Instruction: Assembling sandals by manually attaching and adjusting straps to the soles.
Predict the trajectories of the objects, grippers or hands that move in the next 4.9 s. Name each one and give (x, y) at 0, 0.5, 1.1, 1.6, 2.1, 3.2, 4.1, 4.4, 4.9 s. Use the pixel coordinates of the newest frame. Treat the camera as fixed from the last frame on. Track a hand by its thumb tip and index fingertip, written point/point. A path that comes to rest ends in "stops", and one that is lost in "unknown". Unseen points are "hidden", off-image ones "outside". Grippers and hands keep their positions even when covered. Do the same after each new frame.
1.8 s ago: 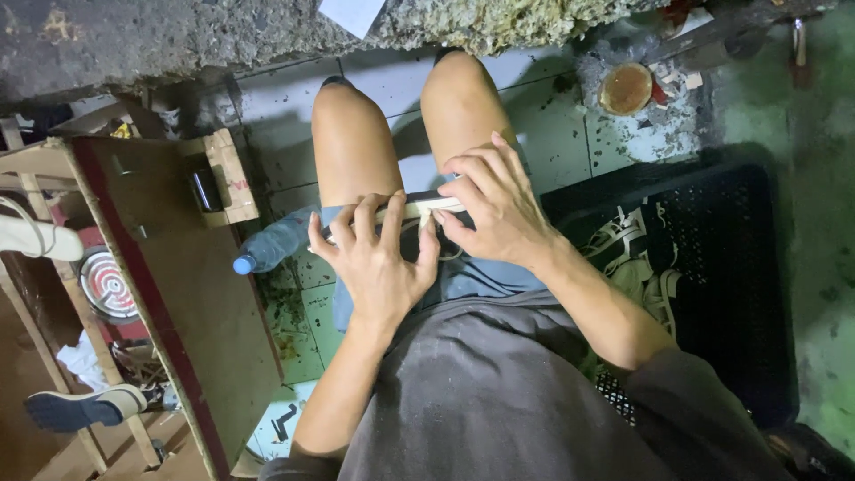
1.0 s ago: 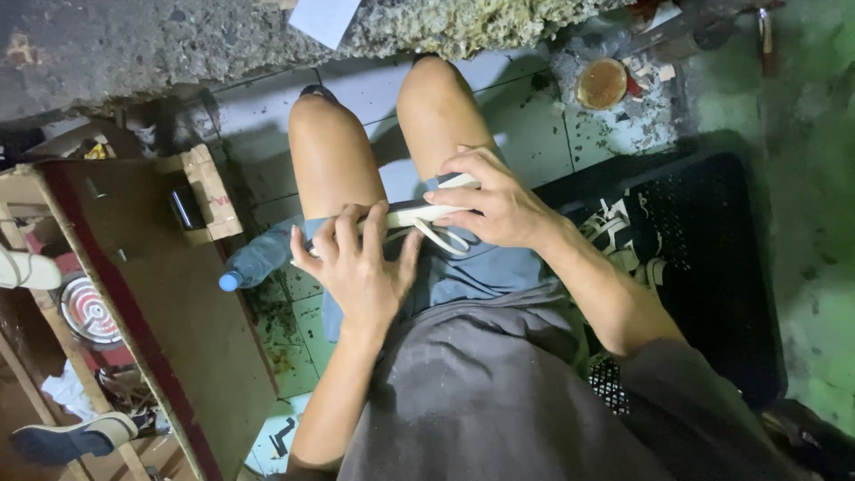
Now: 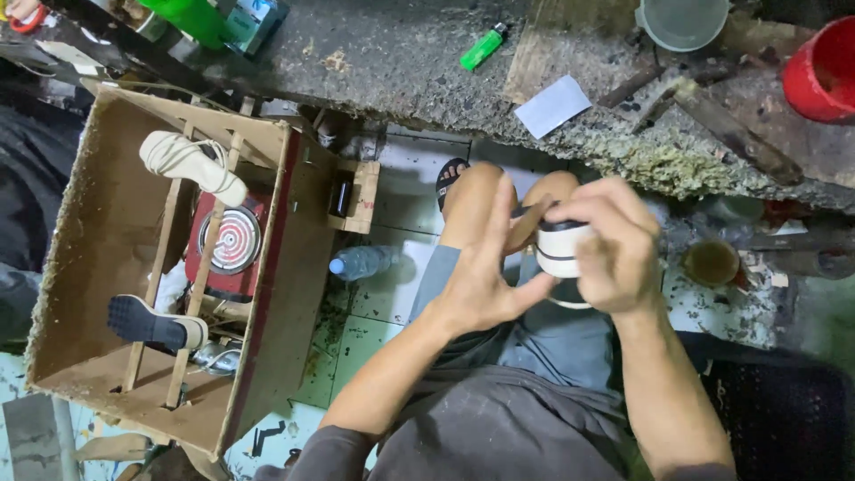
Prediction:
cream strappy sandal with black sole: (564, 251) (530, 264) (516, 287) (521, 300) (523, 303) (558, 205) (561, 273) (518, 279) (522, 283)
cobbler's hammer: (715, 118) (715, 118) (717, 171) (593, 327) (596, 314) (715, 275) (681, 335) (617, 376) (601, 310)
left hand: (553, 274)/(504, 179) (543, 313)/(528, 156) (523, 205)/(523, 213) (542, 214)/(548, 226) (530, 216)/(545, 221) (534, 138)/(580, 181) (541, 252)/(557, 236) (506, 286)/(507, 271) (508, 290)/(512, 270)
right hand: (584, 239)/(550, 214) (549, 201)/(497, 223) (652, 159)/(723, 105) (545, 302)/(544, 295) (551, 280)/(550, 282) (626, 232)/(629, 227) (584, 309)/(591, 303) (552, 349)/(553, 345) (542, 308)/(550, 313)

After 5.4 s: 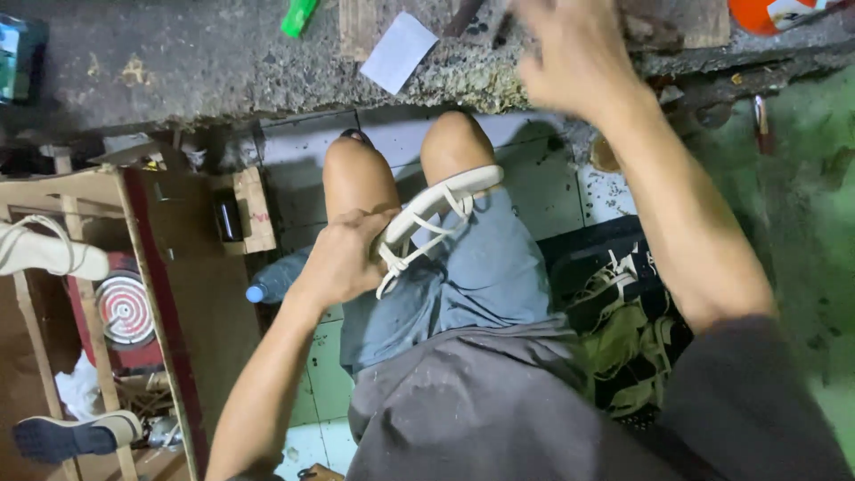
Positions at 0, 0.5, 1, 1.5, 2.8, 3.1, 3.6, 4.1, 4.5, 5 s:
cream strappy sandal with black sole: (425, 214) (435, 215) (448, 225) (434, 293) (445, 271) (432, 264) (405, 221) (408, 223) (402, 150) (380, 161)
cobbler's hammer: (546, 145) (586, 9) stops
left hand: (398, 258)/(410, 214) (418, 237)/(409, 210) (435, 270)/(432, 243) (406, 266)/(405, 239) (416, 235)/(407, 200) (387, 233)/(366, 205) (383, 226)/(374, 200) (375, 229)/(375, 212) (418, 257)/(392, 193) (382, 197)/(395, 193)

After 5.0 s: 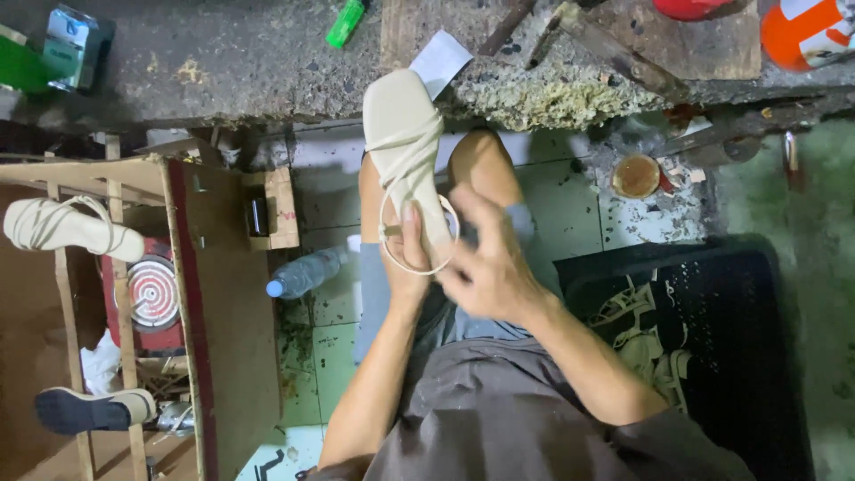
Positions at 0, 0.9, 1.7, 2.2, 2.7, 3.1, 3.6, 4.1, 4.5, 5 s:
cream strappy sandal with black sole: (412, 167) (457, 250) stops
white sticker sheet: (441, 61) (436, 57) (436, 149) (411, 168) (422, 173) (424, 165) (431, 155) (437, 34) (429, 46) (429, 46)
tiny size sticker: hidden hidden hidden hidden hidden hidden hidden (495, 93) (460, 141) (450, 157)
left hand: (410, 202)/(421, 200) (393, 241)/(407, 241) (446, 162)/(431, 146) (426, 173)/(422, 182) (433, 177)/(424, 196) (439, 174)/(431, 193) (446, 162)/(440, 178) (436, 48)/(410, 24) (455, 133)/(466, 121) (441, 164)/(450, 152)
right hand: (434, 257)/(444, 234) (425, 85)/(462, 16) (460, 135)/(459, 116) (447, 152)/(438, 158) (455, 158)/(442, 163) (454, 156)/(447, 160) (459, 148)/(450, 150) (503, 98)/(495, 95) (474, 136)/(470, 112) (462, 156)/(468, 115)

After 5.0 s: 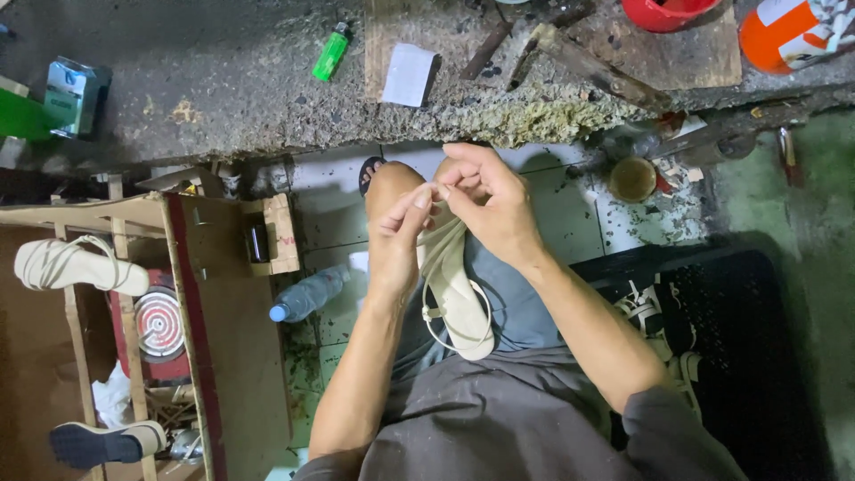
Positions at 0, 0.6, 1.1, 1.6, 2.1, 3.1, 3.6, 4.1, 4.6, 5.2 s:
cream strappy sandal with black sole: (454, 281) (449, 263) (443, 244) (445, 244) (435, 235) (383, 201) (420, 251) (445, 238) (420, 217) (435, 235)
tiny size sticker: (436, 188) (492, 214) (459, 269) (459, 266) (451, 263) hidden hidden hidden hidden hidden
left hand: (428, 195)/(435, 182) (457, 214)/(441, 193) (442, 292)/(429, 264) (453, 272)/(446, 262) (427, 263)/(439, 254) (357, 217)/(391, 196) (387, 210)/(436, 219) (331, 241)/(383, 217) (337, 243)/(351, 211) (399, 258)/(388, 254)
right hand: (446, 187)/(448, 149) (494, 217)/(501, 180) (463, 273)/(464, 251) (465, 268)/(466, 247) (464, 274)/(468, 244) (431, 315)/(437, 292) (473, 196)/(473, 149) (500, 165)/(495, 146) (496, 190)/(497, 158) (462, 217)/(453, 207)

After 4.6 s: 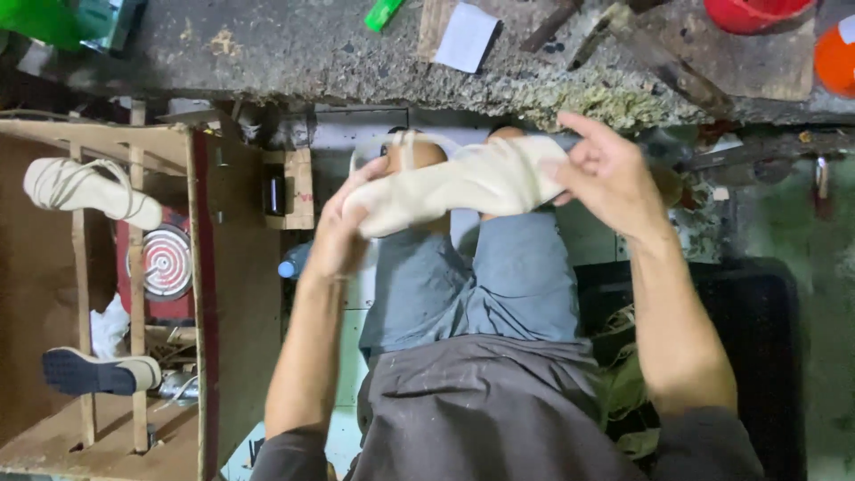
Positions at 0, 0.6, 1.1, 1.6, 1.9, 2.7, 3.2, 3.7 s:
cream strappy sandal with black sole: (457, 184) (465, 207) (462, 214) (450, 224) (446, 222) (441, 230) (448, 225) (458, 214)
left hand: (370, 198)/(387, 168) (427, 224)/(415, 219) (434, 226)/(421, 205) (445, 227)/(420, 215) (449, 230)/(426, 207) (440, 244)/(437, 216) (423, 233)/(418, 192) (405, 212)/(406, 193)
right hand: (546, 165)/(550, 133) (499, 191)/(493, 179) (510, 200)/(498, 184) (476, 215)/(468, 203) (463, 221)/(463, 205) (437, 224)/(443, 213) (473, 196)/(471, 200) (527, 140)/(516, 176)

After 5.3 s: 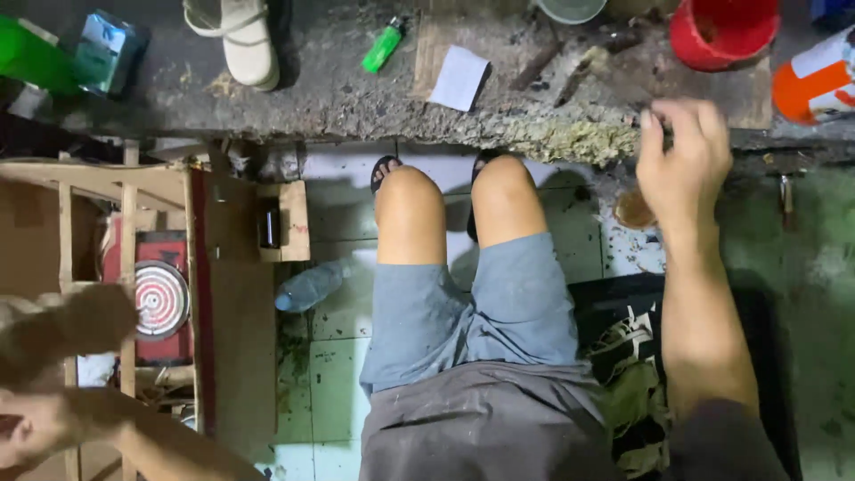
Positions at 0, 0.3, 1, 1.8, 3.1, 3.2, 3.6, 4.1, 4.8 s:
cobbler's hammer: (617, 77) (618, 71) (562, 215) (535, 205) (584, 198) (556, 209) (522, 233) (509, 236) (612, 61)
cream strappy sandal upper with pinkish underside: (60, 331) (426, 268) (485, 260) (479, 270) (351, 133) (375, 133) (347, 132) (385, 128) (423, 153)
left hand: outside/(8, 401) (389, 215)/(381, 192) (487, 195)/(486, 191) (488, 205)/(486, 197) (400, 216)/(378, 191) (407, 214)/(385, 195) (426, 218)/(384, 196) (439, 223)/(403, 198) (405, 244)/(397, 211)
right hand: (646, 123)/(648, 114) (630, 87)/(644, 64) (556, 227)/(557, 258) (538, 218)/(545, 227) (572, 234)/(549, 240) (549, 245)/(523, 253) (519, 254)/(512, 262) (512, 251)/(516, 267) (599, 68)/(624, 68)

